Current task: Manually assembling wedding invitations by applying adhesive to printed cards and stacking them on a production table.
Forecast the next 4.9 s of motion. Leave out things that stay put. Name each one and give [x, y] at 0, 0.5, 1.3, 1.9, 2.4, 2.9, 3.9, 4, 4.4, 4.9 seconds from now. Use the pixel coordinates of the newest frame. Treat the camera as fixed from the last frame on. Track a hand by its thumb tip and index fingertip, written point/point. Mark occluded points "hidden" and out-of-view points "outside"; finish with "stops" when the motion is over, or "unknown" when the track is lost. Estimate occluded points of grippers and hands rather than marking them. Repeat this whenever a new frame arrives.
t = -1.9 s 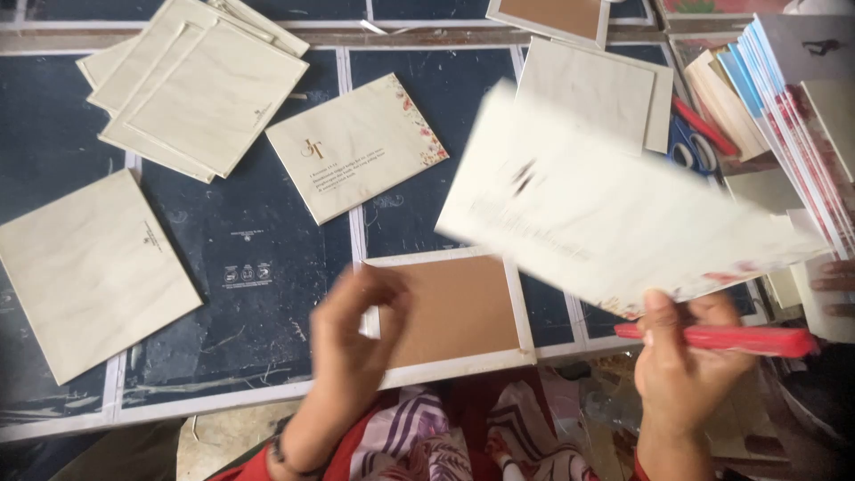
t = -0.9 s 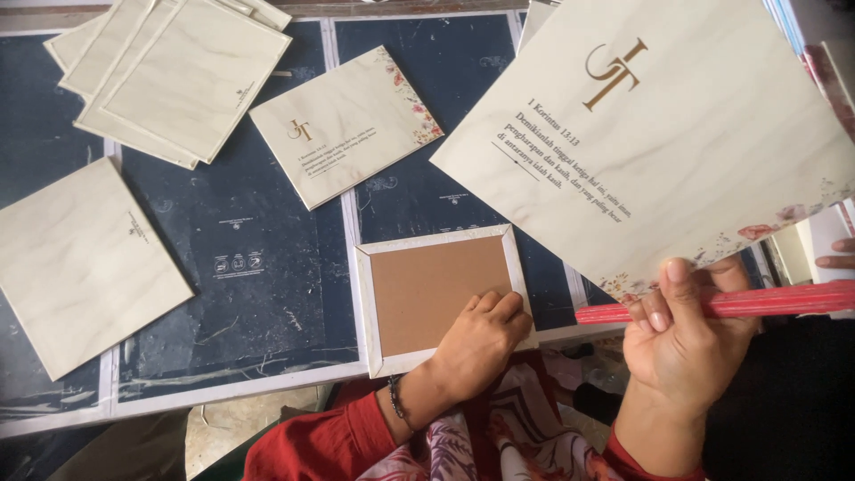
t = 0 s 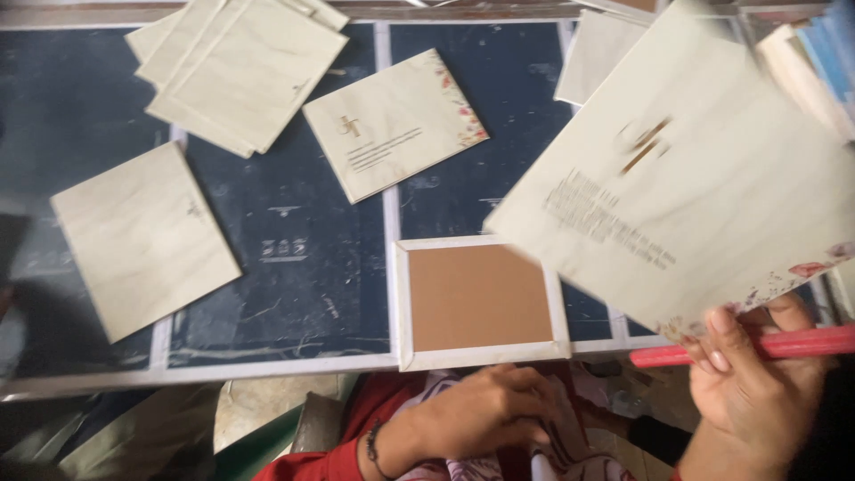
floral JT monogram printed sheet: [688, 180] [503, 292] [487, 298] [471, 299] [470, 301] [464, 307] [460, 304] [466, 304] [484, 297] [479, 299]
red creasing stick: [748, 347] [633, 333] [609, 333] [597, 325] [583, 326] [554, 323] [557, 316] [583, 291] [407, 270] [445, 283]
left hand: [552, 438]/[564, 430] [415, 325]/[404, 329] [415, 335]/[398, 335] [404, 337]/[389, 335] [404, 341]/[388, 341] [397, 336]/[373, 345] [396, 329]/[374, 319] [390, 321]/[381, 303] [396, 318]/[393, 296] [403, 324]/[388, 291]
right hand: [714, 318]/[743, 295] [586, 325]/[590, 302] [568, 324]/[576, 293] [553, 325]/[560, 302] [551, 331]/[560, 314] [543, 336]/[544, 293] [562, 331]/[549, 302] [583, 306]/[582, 282] [421, 291]/[405, 252] [451, 303]/[448, 268]

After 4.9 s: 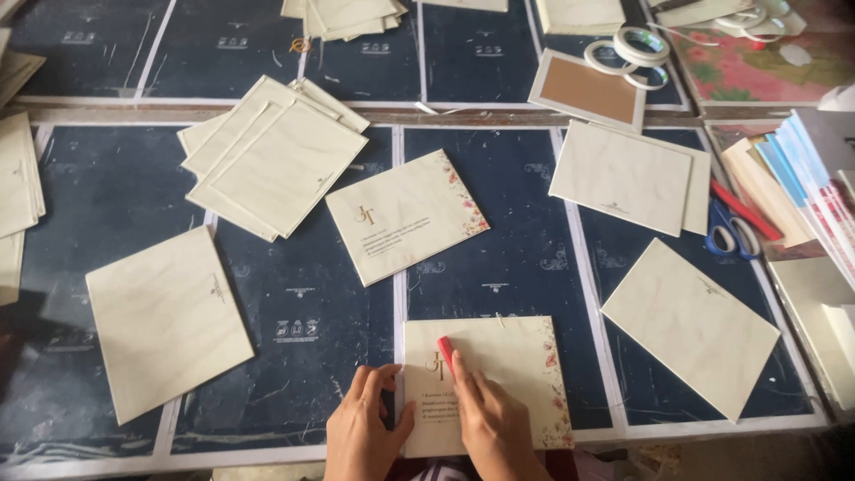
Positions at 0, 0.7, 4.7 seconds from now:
floral JT monogram printed sheet: [486, 382] [481, 385] [421, 209]
red creasing stick: [454, 366] [545, 380] [688, 236]
left hand: [412, 406]/[399, 371] [495, 304]/[492, 313] unknown
right hand: [459, 386]/[458, 352] [547, 366]/[554, 341] [666, 217]/[677, 225]

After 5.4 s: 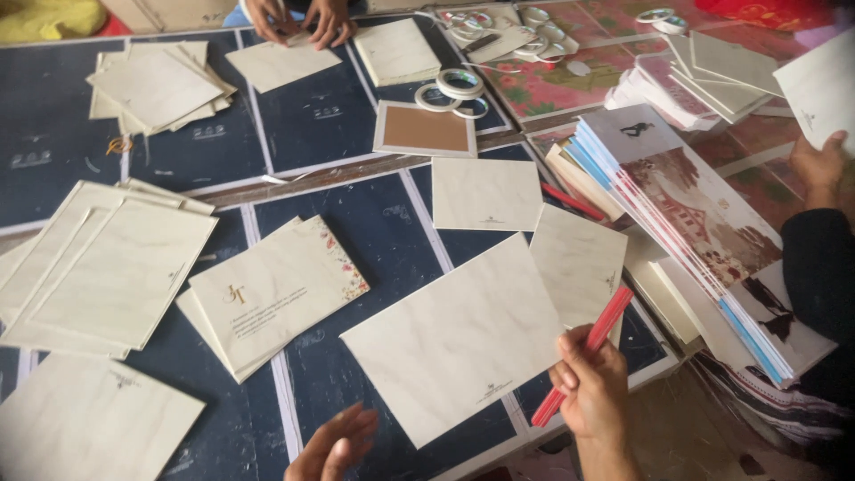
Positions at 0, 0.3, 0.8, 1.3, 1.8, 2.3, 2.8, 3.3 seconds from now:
red creasing stick: [583, 357] [565, 385] [551, 398] [618, 367] [586, 370] [542, 375] [560, 345] [524, 426]
marble-covered board with brown back: [457, 338] [441, 376] [413, 400] [528, 330] outside [328, 477] stops
floral JT monogram printed sheet: [123, 273] [123, 273] [123, 273] [123, 273] [123, 273] [123, 273] [129, 265] [416, 429]
left hand: [346, 434]/[362, 411] [383, 429]/[382, 435] [376, 432]/[368, 427] [337, 428]/[374, 443] [142, 433]/[148, 423] [123, 311]/[38, 300] [115, 310]/outside [333, 416]/[343, 417]
right hand: [564, 344]/[566, 345] [536, 374]/[547, 368] [524, 386]/[540, 394] [617, 290]/[625, 294] outside [529, 384]/[540, 389] [545, 355]/[544, 347] [491, 392]/[487, 381]

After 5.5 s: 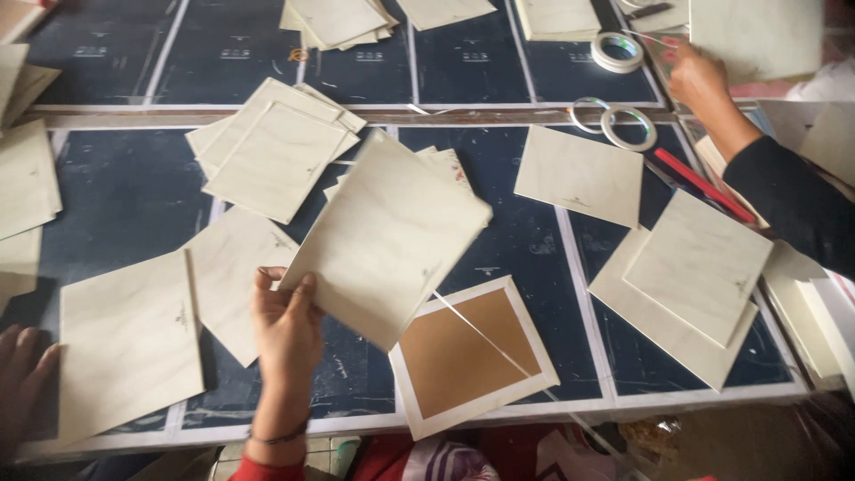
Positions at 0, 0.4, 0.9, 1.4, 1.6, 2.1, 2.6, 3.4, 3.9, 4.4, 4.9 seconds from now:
red creasing stick: hidden hidden [584, 438] [735, 410] [691, 383] [601, 374] [597, 374] [577, 367] [568, 371] [553, 365] [575, 371]
floral JT monogram printed sheet: [385, 238] [318, 196] [555, 290] [656, 266] [567, 323] [481, 346] [478, 347] [462, 348] stops
white tape backing strip: [514, 363] [474, 396] hidden hidden hidden hidden hidden hidden hidden hidden hidden
left hand: [305, 273]/[287, 278] [281, 271]/[266, 284] [479, 330]/[462, 339] [425, 418]/[433, 397] [408, 397]/[408, 380] [405, 382]/[395, 389] [405, 382]/[394, 384] [397, 386]/[387, 390] [396, 389]/[386, 393] [406, 395]/[373, 378] [547, 404]/[508, 347]
right hand: [706, 54]/[677, 30] [607, 129]/[598, 133] [565, 269]/[549, 240] [736, 363]/[741, 341] [633, 370]/[644, 371] [554, 364]/[557, 353] [550, 367]/[555, 343] [536, 370]/[545, 356] [534, 374]/[545, 361] [531, 372]/[547, 363] [549, 363]/[541, 356]

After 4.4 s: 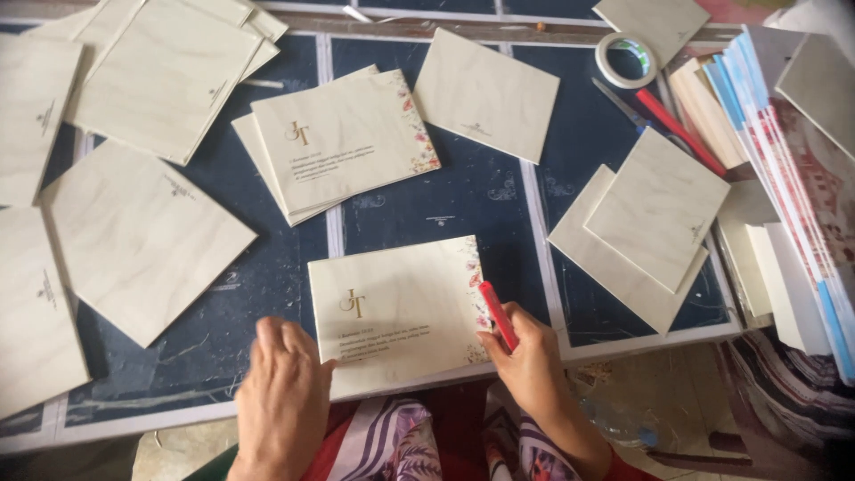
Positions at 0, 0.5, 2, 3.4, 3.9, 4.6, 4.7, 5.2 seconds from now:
red creasing stick: [502, 323] [524, 330] [521, 260] stops
floral JT monogram printed sheet: [399, 315] [400, 309] [382, 298] [401, 308] stops
blue-handled scissors: [636, 120] [636, 120] [636, 120] [546, 402] [542, 392] [535, 388] [534, 387] [577, 370]
cream marble board with small logo: [656, 208] [656, 208] [658, 203] [615, 259] stops
left hand: [342, 366]/[301, 351] [494, 368]/[454, 312] [472, 351]/[446, 316] [491, 349]/[482, 341] [481, 347]/[482, 341] [475, 352]/[471, 354] [472, 353]/[469, 357] [481, 357]/[468, 351]
right hand: [479, 334]/[496, 325] [498, 325]/[490, 317] [679, 163]/[691, 164] [551, 459]/[579, 417] [550, 434]/[573, 406] [562, 432]/[573, 417] [558, 425]/[572, 417] [575, 420]/[589, 412]

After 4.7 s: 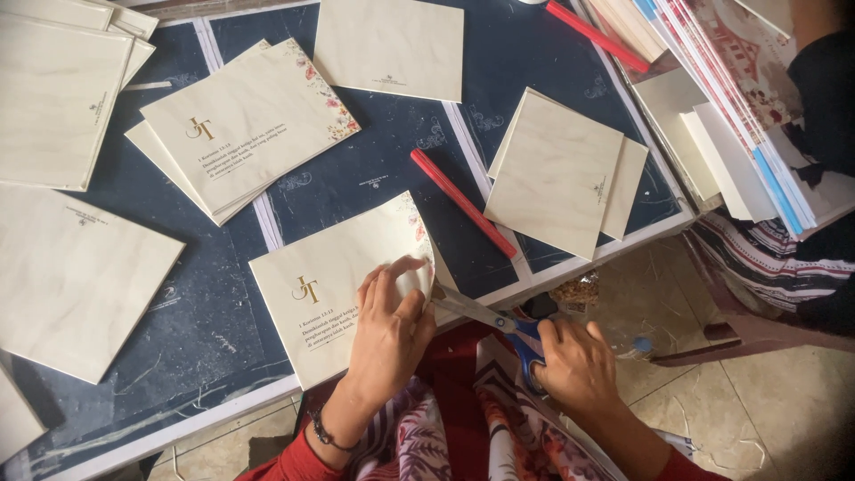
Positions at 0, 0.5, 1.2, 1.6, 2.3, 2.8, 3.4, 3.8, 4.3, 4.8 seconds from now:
red creasing stick: [462, 203] [462, 203] [436, 181] [294, 279] [426, 237] [511, 216] [510, 205] [510, 199] [427, 275] [507, 218]
floral JT monogram printed sheet: [346, 286] [351, 288] [364, 285] [368, 283] [391, 268] [326, 186] [245, 128] stops
blue-handled scissors: [508, 325] [541, 297] [566, 122] stops
marble-covered board with brown back: hidden hidden outside outside outside outside outside outside [184, 152] [416, 263]
cream marble printed sheet: [56, 103] [56, 103] [56, 103] [56, 103] [56, 103] [56, 103] [56, 103] [56, 103] [56, 103] [34, 90]
left hand: [425, 304]/[421, 308] [435, 306]/[420, 304] [435, 333]/[458, 307] [283, 344]/[256, 318] [298, 320]/[291, 298] [225, 232]/[229, 225] [104, 182]/[85, 174] outside [211, 285]/[233, 288] [126, 157]/[70, 142]
right hand: [540, 354]/[551, 343] [550, 344]/[563, 333] [437, 196]/[431, 168] [333, 292]/[262, 259] [429, 256]/[427, 225] [499, 219]/[504, 211] unknown

